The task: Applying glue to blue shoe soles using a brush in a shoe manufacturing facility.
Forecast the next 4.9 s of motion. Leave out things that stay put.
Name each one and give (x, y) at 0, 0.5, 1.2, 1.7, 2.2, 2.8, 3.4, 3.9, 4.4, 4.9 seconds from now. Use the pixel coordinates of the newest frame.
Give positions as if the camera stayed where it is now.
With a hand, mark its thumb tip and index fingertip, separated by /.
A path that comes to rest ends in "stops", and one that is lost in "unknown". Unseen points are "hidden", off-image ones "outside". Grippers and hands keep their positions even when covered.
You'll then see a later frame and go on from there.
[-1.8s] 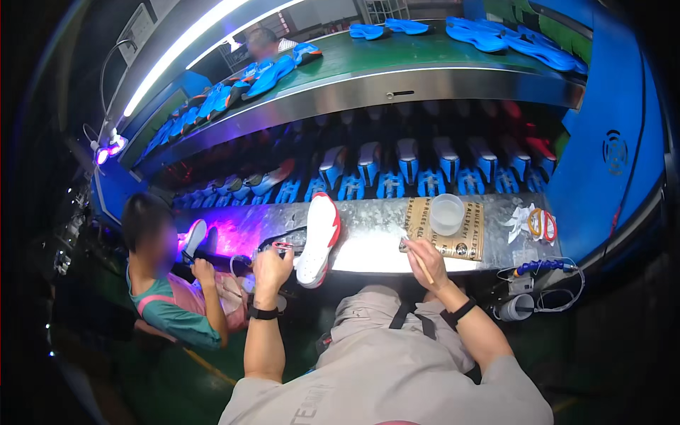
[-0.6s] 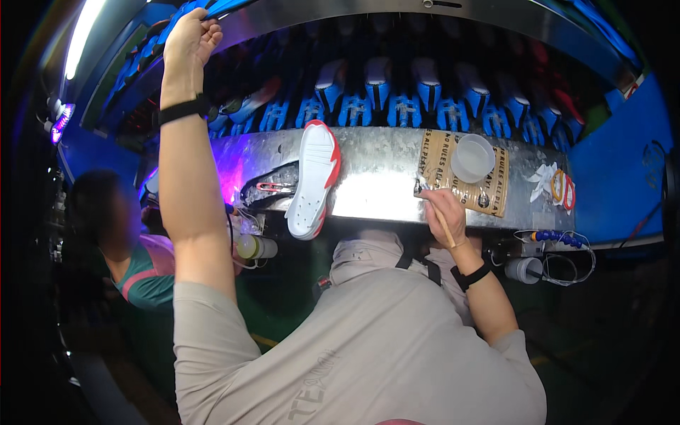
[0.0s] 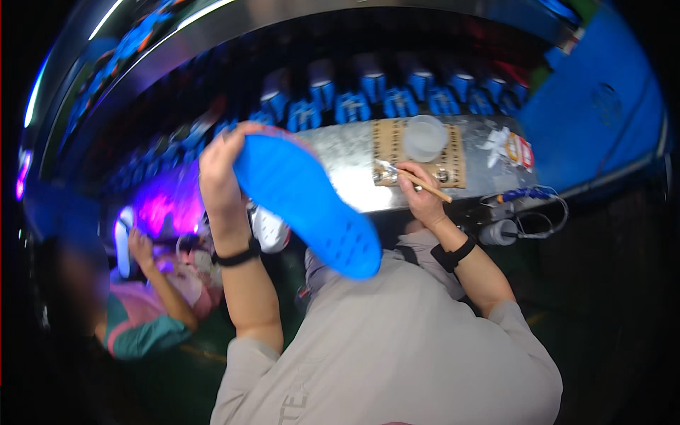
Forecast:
wooden-handled glue brush: (416, 181) (462, 134) (425, 165) (422, 160) (428, 193) (450, 125) (432, 159) (420, 152) (419, 183) (428, 193)
blue shoe sole: (306, 202) (357, 205) (356, 200) (351, 200) (329, 178) (335, 181) (340, 186) (343, 191) (340, 185) (337, 180)
left hand: (236, 134)/(257, 130) (343, 225)/(371, 199) (343, 221)/(355, 193) (336, 220)/(351, 195) (320, 200)/(331, 173) (323, 202)/(333, 175) (329, 205)/(341, 178) (330, 211)/(345, 184) (327, 206)/(340, 177) (324, 203)/(338, 174)
right hand: (401, 176)/(400, 166) (448, 135)/(448, 132) (404, 165)/(401, 158) (400, 156)/(398, 150) (400, 197)/(394, 193) (434, 124)/(434, 123) (411, 159)/(407, 151) (396, 147)/(394, 138) (395, 188)/(388, 182) (400, 196)/(394, 189)

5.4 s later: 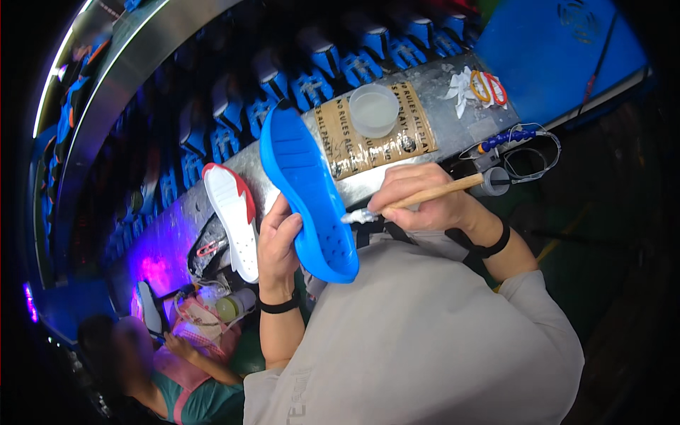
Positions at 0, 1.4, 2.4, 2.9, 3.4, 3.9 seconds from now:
wooden-handled glue brush: (414, 198) (449, 194) (485, 208) (465, 188) (472, 165) (425, 96)
white sole with red trim: (232, 219) (232, 211) (480, 91) stops
blue shoe sole: (308, 192) outside hidden hidden hidden hidden
blue shoe sole: hidden hidden hidden outside outside (231, 56)
left hand: (303, 214)/(307, 179) (262, 251)/(230, 232) outside outside (145, 14)/(131, 21) (240, 103)/(233, 93)
right hand: (388, 214)/(380, 210) (430, 199)/(421, 192) (471, 211)/(465, 202) (448, 190)/(442, 179) (445, 161)/(437, 156) (406, 101)/(407, 101)

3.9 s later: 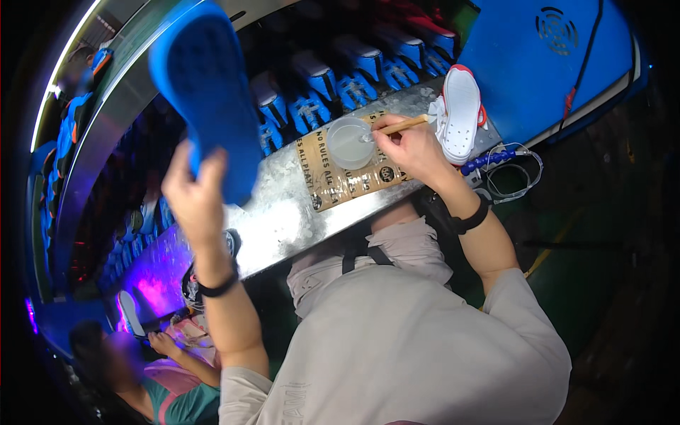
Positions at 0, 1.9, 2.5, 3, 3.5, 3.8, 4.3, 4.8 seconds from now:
wooden-handled glue brush: (397, 127) (360, 225) (363, 238) (362, 228) (378, 249) (372, 247) (424, 199) (438, 201)
blue shoe sole: (208, 101) (270, 220) (263, 213) (269, 211) (270, 212) (267, 211) (284, 206) outside
left hand: (218, 147)/(213, 135) (294, 283)/(291, 228) (296, 282)/(272, 219) (303, 284)/(278, 219) (299, 282)/(275, 223) (299, 281)/(276, 221) (276, 269)/(302, 224) outside
right hand: (378, 134)/(380, 133) (336, 229)/(329, 225) (340, 242)/(330, 232) (341, 236)/(329, 226) (354, 256)/(344, 250) (349, 250)/(341, 243) (407, 199)/(398, 190) (425, 201)/(417, 187)

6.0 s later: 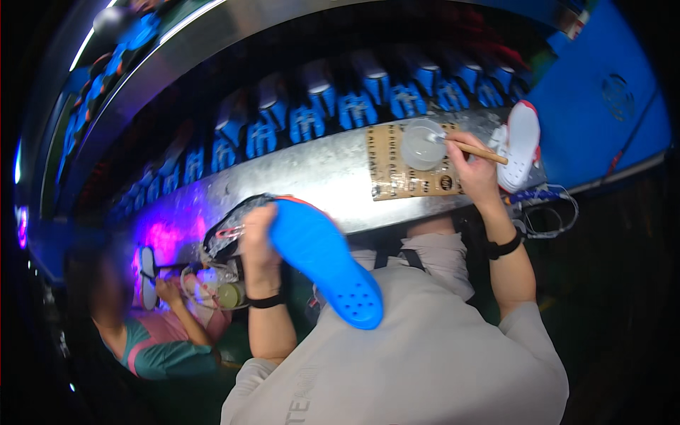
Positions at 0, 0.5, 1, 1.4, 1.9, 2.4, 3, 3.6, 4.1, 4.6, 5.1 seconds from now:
wooden-handled glue brush: (467, 148) (432, 190) (422, 209) (427, 202) (439, 235) (499, 207) (495, 192) (490, 189) (477, 271) (476, 221) (455, 141)
blue shoe sole: (322, 260) (352, 234) (350, 230) (353, 232) (348, 224) (371, 160) outside stops
blue shoe sole: outside outside outside outside outside outside outside outside (289, 221) (311, 229) (320, 177)
left hand: (261, 209)/(277, 200) (342, 252)/(350, 218) (339, 251)/(345, 214) (342, 256)/(350, 218) (339, 251)/(343, 210) (363, 171)/(365, 122) outside outside/(227, 11) (289, 220)/(304, 204) (294, 256)/(325, 232) (352, 262)/(348, 194)
right hand: (449, 146)/(449, 141) (417, 194)/(411, 185) (402, 210)/(396, 203) (405, 202)/(400, 194) (416, 243)/(409, 237) (490, 212)/(484, 201) (482, 195)/(476, 188) (471, 191)/(464, 182) (470, 269)/(466, 258) (457, 219)/(454, 210) (450, 141)/(448, 139)

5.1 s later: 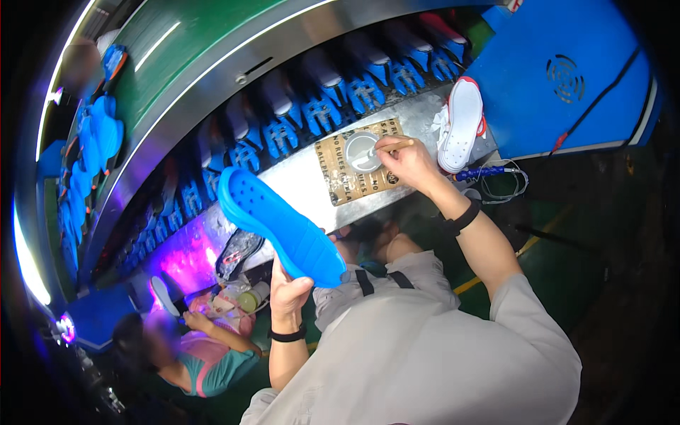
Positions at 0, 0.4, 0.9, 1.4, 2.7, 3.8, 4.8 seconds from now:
wooden-handled glue brush: (387, 149) (373, 149) (392, 144) (393, 160) (407, 223) (426, 225) (479, 156)
blue shoe sole: (282, 226) (260, 228) (245, 212) (252, 195) (250, 202) (248, 183) hidden
left hand: (310, 279)/(304, 226) (284, 297)/(285, 228) (240, 287)/(267, 218) (260, 278)/(253, 192) (267, 316)/(261, 196) (288, 298)/(245, 184) (135, 65)/(168, 53)
right hand: (381, 151)/(381, 147) (369, 150)/(370, 150) (372, 152)/(371, 145) (373, 165)/(371, 158) (369, 240)/(356, 233) (385, 238)/(372, 231) (456, 155)/(444, 139)

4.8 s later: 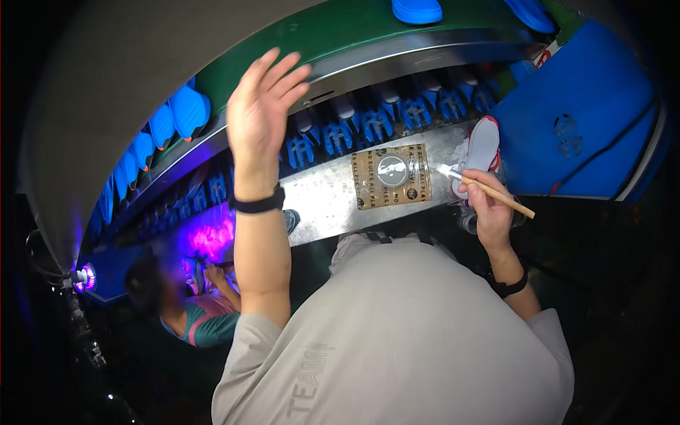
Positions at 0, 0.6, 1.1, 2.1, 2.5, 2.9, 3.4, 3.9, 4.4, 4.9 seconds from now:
wooden-handled glue brush: (487, 190) (431, 169) (410, 167) (403, 163) (407, 180) (400, 193) (408, 224) (424, 226) (462, 204) (439, 172)
blue shoe sole: (189, 110) (187, 99) (186, 129) (332, 217) (329, 217) (320, 216) (314, 213) (313, 200) (327, 23) (327, 23)
blue shoe sole: (190, 44) (190, 44) (190, 44) (190, 44) (190, 44) (190, 44) (190, 44) (190, 44) (196, 49) (202, 55)
left hand: (247, 64)/(268, 57) (190, 115)/(198, 136) (166, 188)/(166, 185) (320, 243)/(329, 199) (315, 243)/(328, 198) (308, 248)/(319, 197) (303, 245)/(311, 192) (300, 230)/(309, 181) (241, 20)/(240, 14) (199, 87)/(200, 77)
right hand: (471, 187)/(465, 175) (416, 172)/(417, 170) (402, 171)/(404, 169) (388, 170)/(380, 160) (387, 189)/(381, 180) (382, 199)/(376, 190) (390, 230)/(379, 225) (406, 234)/(394, 229) (457, 203)/(446, 192) (431, 169)/(422, 171)

